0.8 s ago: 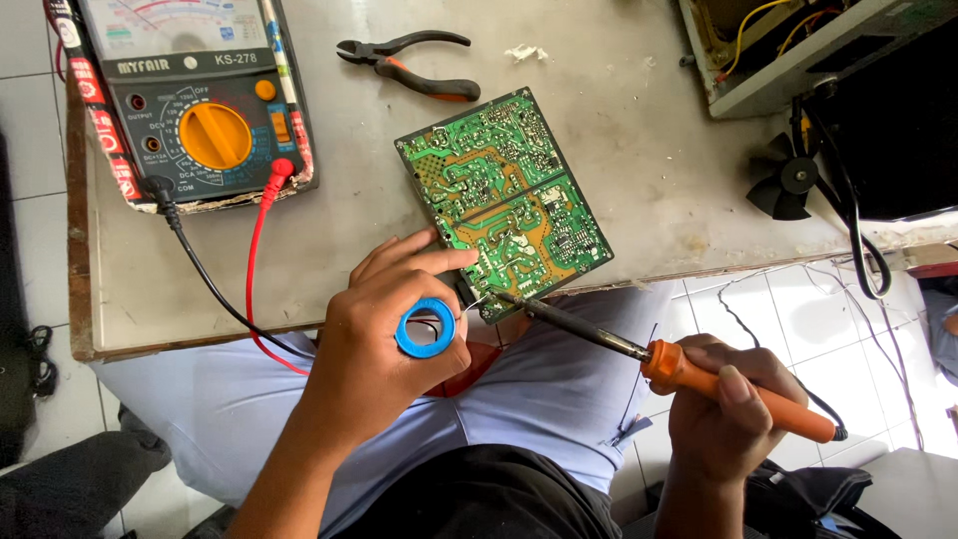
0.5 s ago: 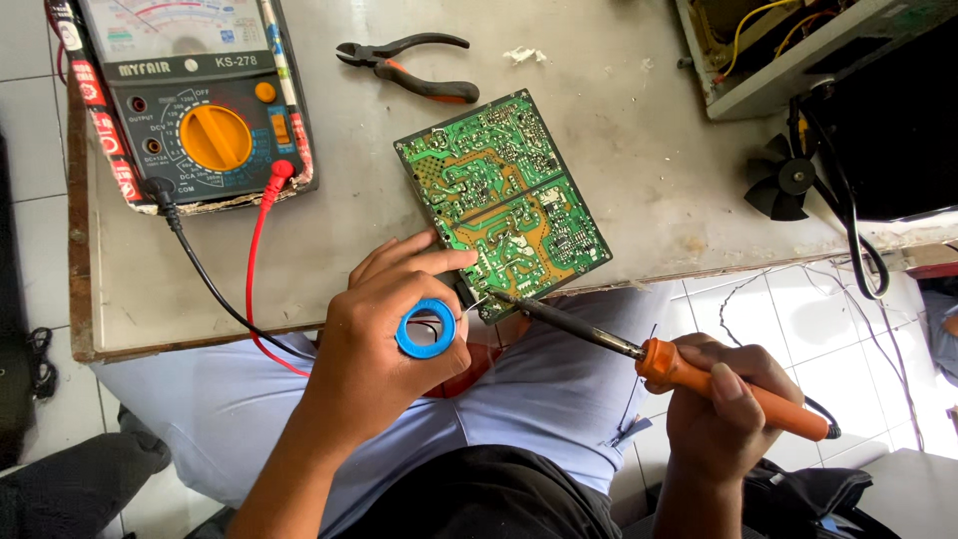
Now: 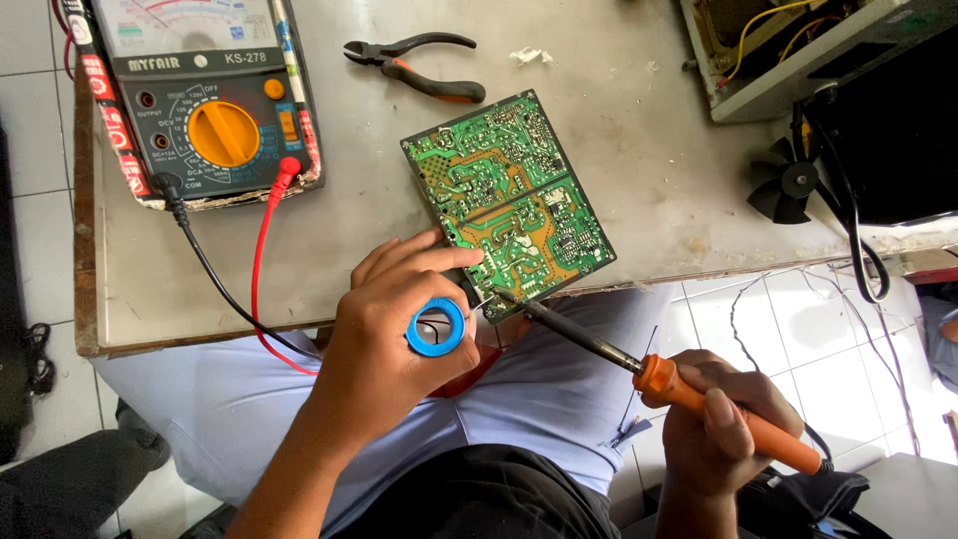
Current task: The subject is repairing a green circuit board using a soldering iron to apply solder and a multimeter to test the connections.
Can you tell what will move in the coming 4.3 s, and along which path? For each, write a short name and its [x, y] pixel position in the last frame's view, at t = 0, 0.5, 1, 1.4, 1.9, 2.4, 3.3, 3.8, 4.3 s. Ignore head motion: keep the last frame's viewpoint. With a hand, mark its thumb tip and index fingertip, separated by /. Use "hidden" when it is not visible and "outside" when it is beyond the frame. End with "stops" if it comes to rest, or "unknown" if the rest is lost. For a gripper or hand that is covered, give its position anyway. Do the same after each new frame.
orange-handled soldering iron: [660, 382] [659, 390] [640, 413] [638, 419] [635, 418] [635, 419] [642, 403] [645, 410] [638, 413]
blue solder wire spool: [434, 328] [447, 326] [450, 322] [449, 320] [432, 315] stops
left hand: [475, 331]/[458, 323] [480, 333]/[467, 322] [484, 322]/[471, 314] [485, 332]/[475, 319] [470, 316]/[458, 308] [467, 318]/[456, 311] [462, 310]/[448, 308] [462, 308]/[451, 306] [470, 305]/[454, 307]
right hand: [709, 399]/[695, 387] [709, 410]/[686, 392] [693, 439]/[671, 430] [691, 448]/[670, 431] [687, 445]/[667, 429] [690, 439]/[665, 427] [693, 431]/[678, 415] [698, 442]/[675, 426] [685, 444]/[663, 416]

